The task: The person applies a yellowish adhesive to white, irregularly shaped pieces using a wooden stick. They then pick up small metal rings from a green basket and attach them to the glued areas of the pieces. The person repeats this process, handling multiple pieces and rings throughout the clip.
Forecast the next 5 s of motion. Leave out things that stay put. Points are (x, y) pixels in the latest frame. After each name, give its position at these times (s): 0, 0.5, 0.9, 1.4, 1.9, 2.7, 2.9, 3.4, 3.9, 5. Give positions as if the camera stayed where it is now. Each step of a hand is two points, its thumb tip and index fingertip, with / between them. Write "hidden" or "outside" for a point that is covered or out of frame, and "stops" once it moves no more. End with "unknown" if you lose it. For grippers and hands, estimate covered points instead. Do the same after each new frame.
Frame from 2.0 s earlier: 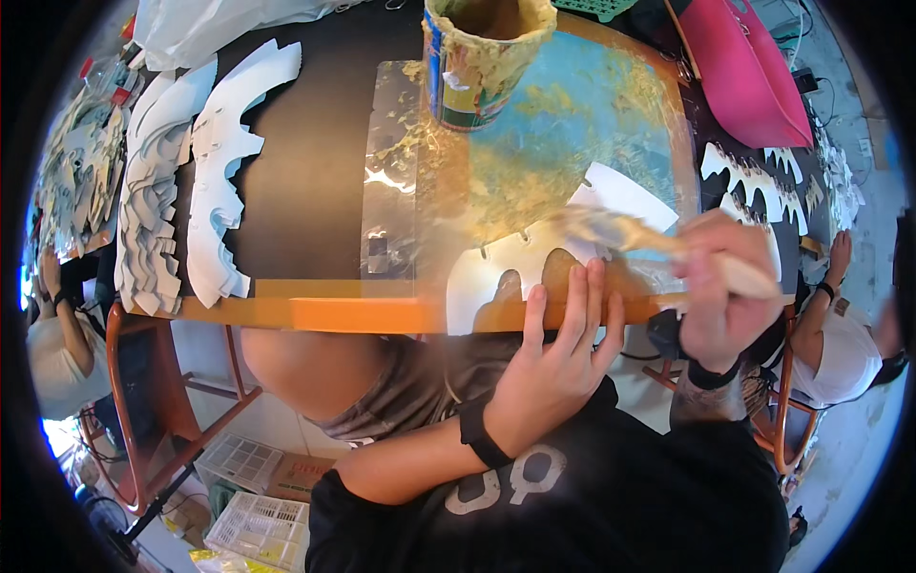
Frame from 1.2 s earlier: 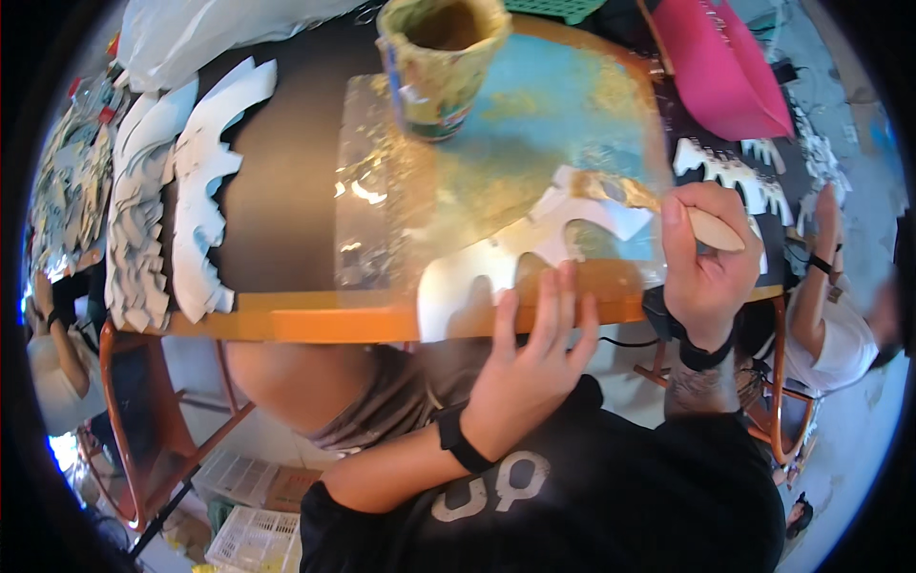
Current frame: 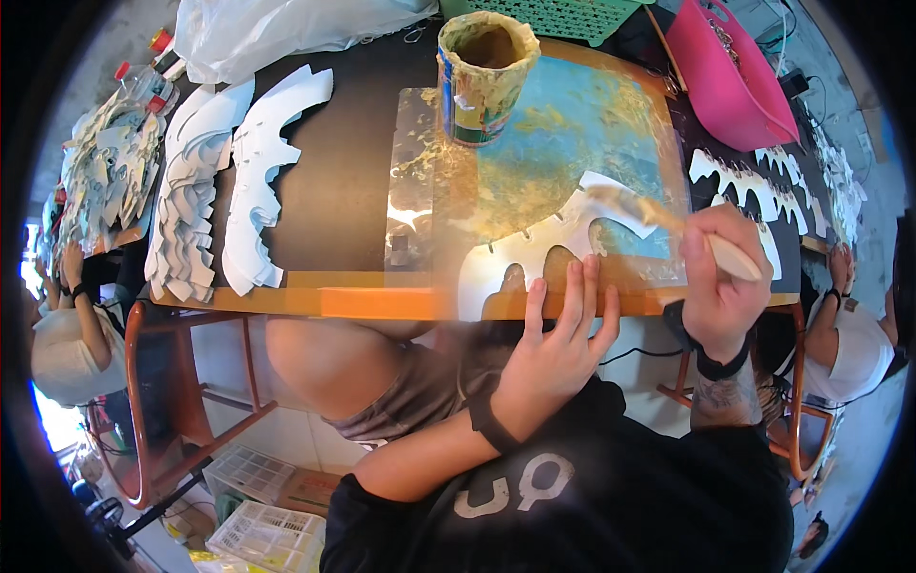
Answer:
wooden-handled glue brush: (673, 225) (652, 228) (732, 175) outside outside (658, 197) (668, 180) (643, 210) (678, 200) (686, 13)
right hand: (673, 243)/(678, 234) (666, 234)/(669, 228) (757, 175)/(750, 167) outside outside (676, 188)/(669, 192) (678, 170)/(675, 174) (658, 205)/(656, 208) (690, 198)/(688, 195) outside

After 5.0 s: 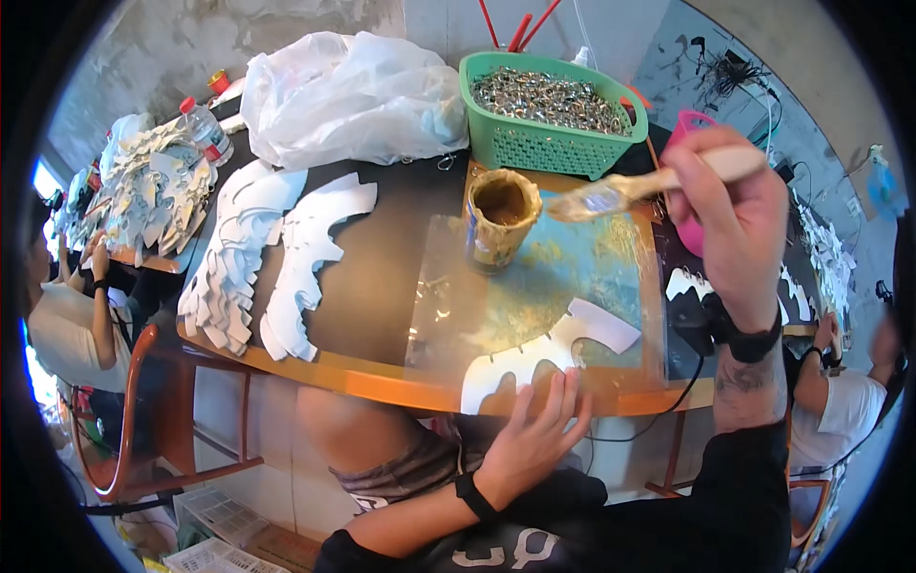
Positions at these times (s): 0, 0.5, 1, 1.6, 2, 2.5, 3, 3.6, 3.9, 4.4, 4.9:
wooden-handled glue brush: (655, 182) (563, 149) (557, 143) (572, 127) (564, 130) (660, 112) (579, 168) (625, 176) (524, 194) (613, 210) (724, 261)
glue-crusted can: (501, 219) (501, 219) (501, 219) (501, 219) (501, 219) (540, 209) (482, 230) (453, 226) (464, 232) (445, 212) (458, 204)
left hand: (566, 430)/(581, 396) (570, 434)/(590, 396) (568, 432)/(588, 396) (576, 434)/(587, 395) (474, 306)/(454, 220) (538, 254)/(526, 184) (493, 255)/(452, 200) (462, 256)/(425, 194) (490, 251)/(431, 210) (466, 250)/(413, 198) (486, 249)/(448, 186)
right hand: (679, 157)/(672, 156) (554, 119)/(562, 129) (550, 116)/(568, 135) (578, 65)/(588, 105) (570, 72)/(573, 110) (700, 62)/(682, 74) (572, 170)/(569, 161) (634, 183)/(625, 168) (495, 217)/(520, 197) (608, 219)/(606, 208) (769, 251)/(754, 241)

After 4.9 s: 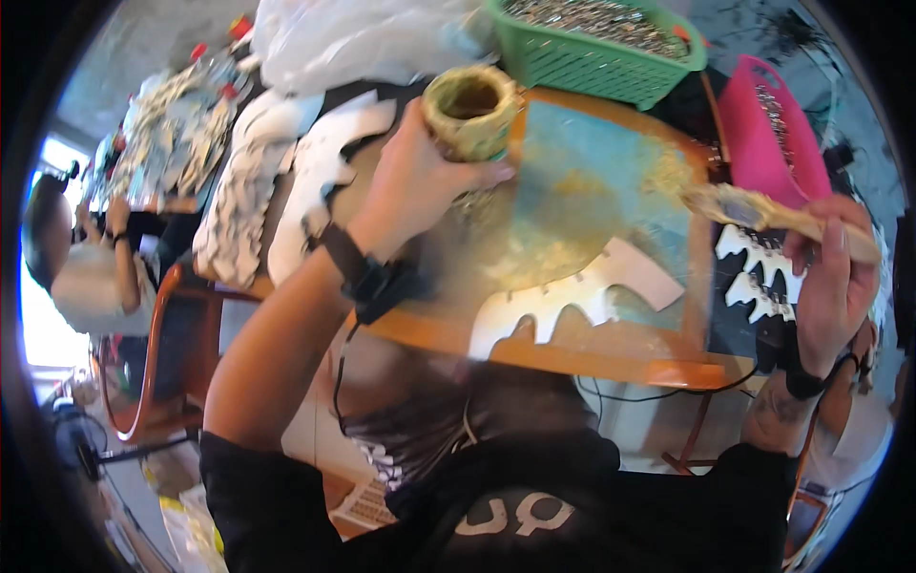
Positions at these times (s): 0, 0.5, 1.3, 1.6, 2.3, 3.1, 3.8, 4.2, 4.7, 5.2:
wooden-handled glue brush: (780, 218) (651, 290) (698, 255) (701, 252) (665, 282) (692, 92) outside (589, 60) (607, 103) (801, 175)
left hand: (501, 173)/(461, 106) (621, 425)/(621, 360) (641, 396)/(622, 328) (642, 389)/(625, 326) (642, 374)/(634, 318) (642, 374)/(634, 322) (645, 373)/(638, 331) (645, 373)/(636, 330) (644, 373)/(639, 328) (642, 370)/(646, 313)
right hand: (832, 218)/(815, 201) (659, 286)/(663, 276) (713, 252)/(718, 254) (706, 244)/(710, 244) (668, 325)/(673, 286) (734, 66)/(725, 61) outside (596, 47)/(602, 47) (634, 143)/(623, 99) (836, 180)/(830, 159)

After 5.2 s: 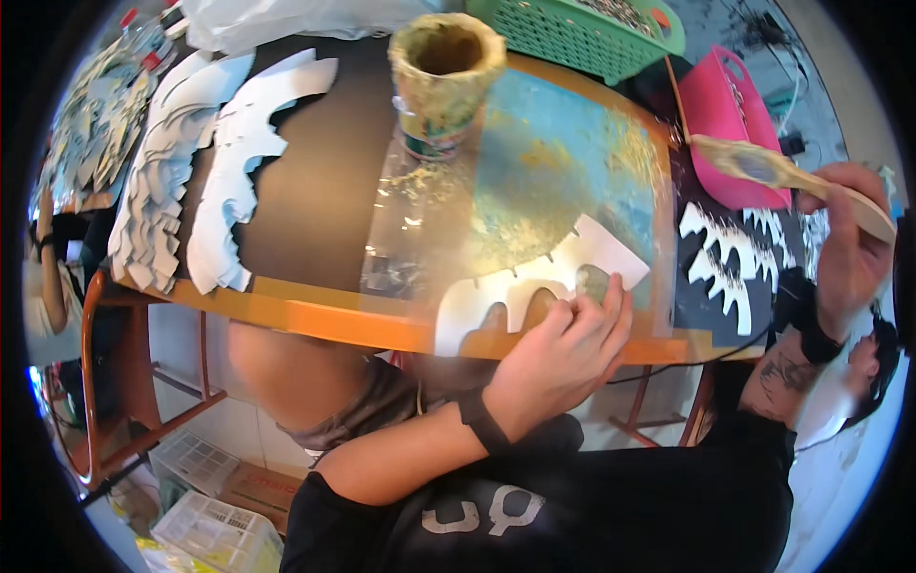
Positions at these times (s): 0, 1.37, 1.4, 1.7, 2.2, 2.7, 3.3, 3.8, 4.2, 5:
wooden-handled glue brush: (794, 178) (687, 217) (692, 219) (702, 218) (676, 224) (682, 229) (763, 222) (627, 21) (525, 24) (528, 22)
left hand: (613, 351)/(617, 294) (608, 355)/(613, 299) (608, 356)/(612, 300) (608, 353)/(614, 297) (608, 354)/(613, 298) (607, 354)/(612, 297) (597, 349)/(611, 308) (459, 441)/(438, 444) (363, 430)/(338, 460) (316, 378)/(301, 410)
right hand: (828, 190)/(824, 170) (675, 225)/(680, 220) (680, 225)/(685, 220) (693, 220)/(697, 223) (666, 228)/(670, 231) (671, 240)/(673, 241) (774, 212)/(773, 204) (698, 27)/(666, 18) (591, 72)/(591, 60) outside

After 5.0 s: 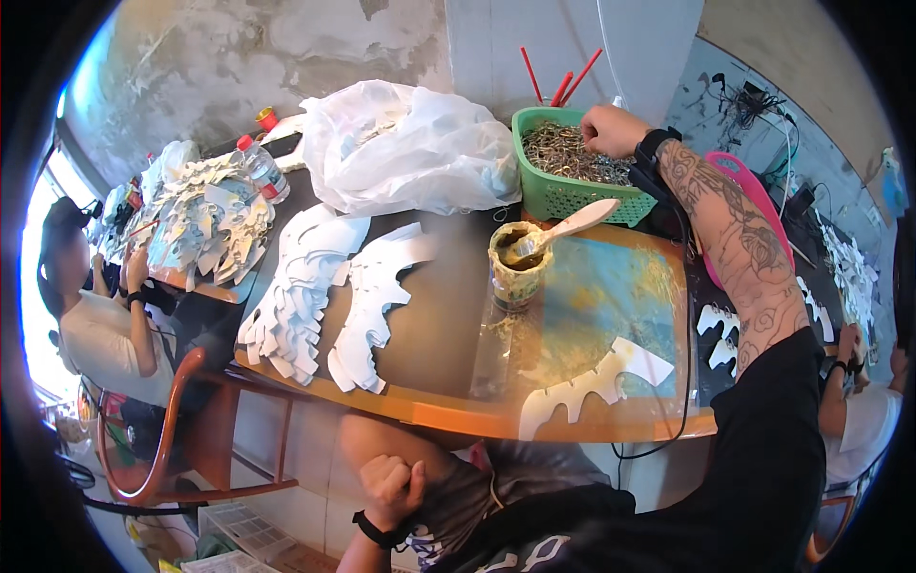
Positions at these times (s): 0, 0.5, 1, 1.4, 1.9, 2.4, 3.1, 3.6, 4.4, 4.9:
small metal ring: hidden hidden hidden hidden (583, 459) (551, 443) (546, 388) stops
small metal ring: hidden hidden hidden hidden hidden hidden hidden hidden (566, 445) (570, 379)
left hand: (419, 462)/(404, 484) (416, 462)/(403, 484) (409, 462)/(396, 485) (416, 466)/(400, 489) (579, 477)/(565, 469) (547, 459)/(541, 452) (573, 477)/(564, 472) (567, 481)/(558, 475) (573, 461)/(564, 449) (594, 485)/(586, 445)
right hand: (589, 149)/(594, 145) (595, 135)/(590, 135) (587, 141)/(581, 141) (603, 124)/(604, 124) (589, 458)/(583, 451) (562, 441)/(552, 434) (566, 383)/(554, 370) (588, 417)/(559, 392) (579, 457)/(572, 439) (586, 375)/(583, 364)

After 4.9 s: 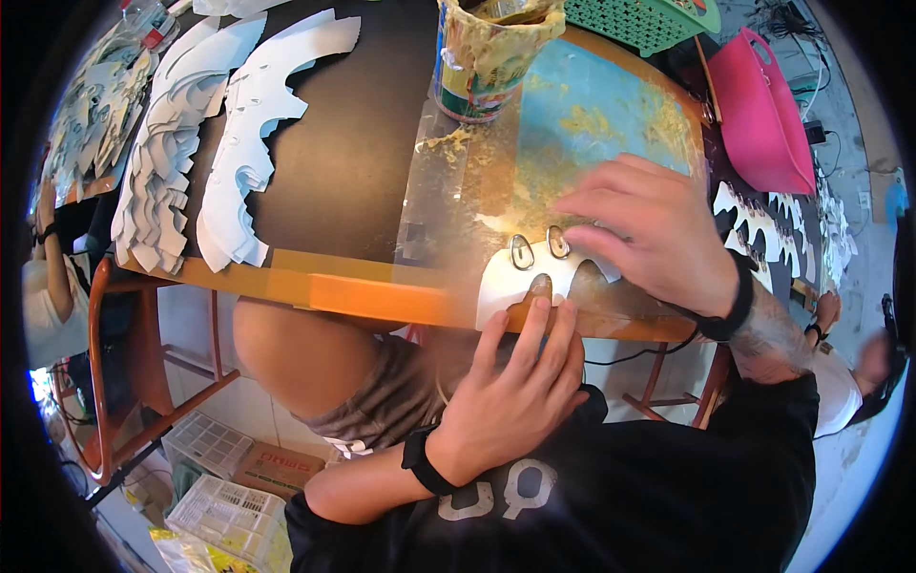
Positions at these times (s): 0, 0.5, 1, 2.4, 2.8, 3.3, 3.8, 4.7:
small bunch of metal rings: hidden hidden hidden hidden hidden (763, 82) (740, 101) (653, 169)
left hand: (573, 392)/(568, 339) (561, 395)/(561, 340) (501, 396)/(524, 377) (471, 378)/(482, 368) (467, 383)/(481, 374) (477, 384)/(490, 372) (474, 380)/(484, 370) (524, 416)/(551, 403)
right hand: (582, 238)/(579, 219) (614, 292)/(565, 259) (776, 180)/(776, 141) (763, 71)/(759, 70) (760, 66)/(755, 69) (769, 76)/(764, 76) (752, 70)/(751, 69) (655, 159)/(657, 155)

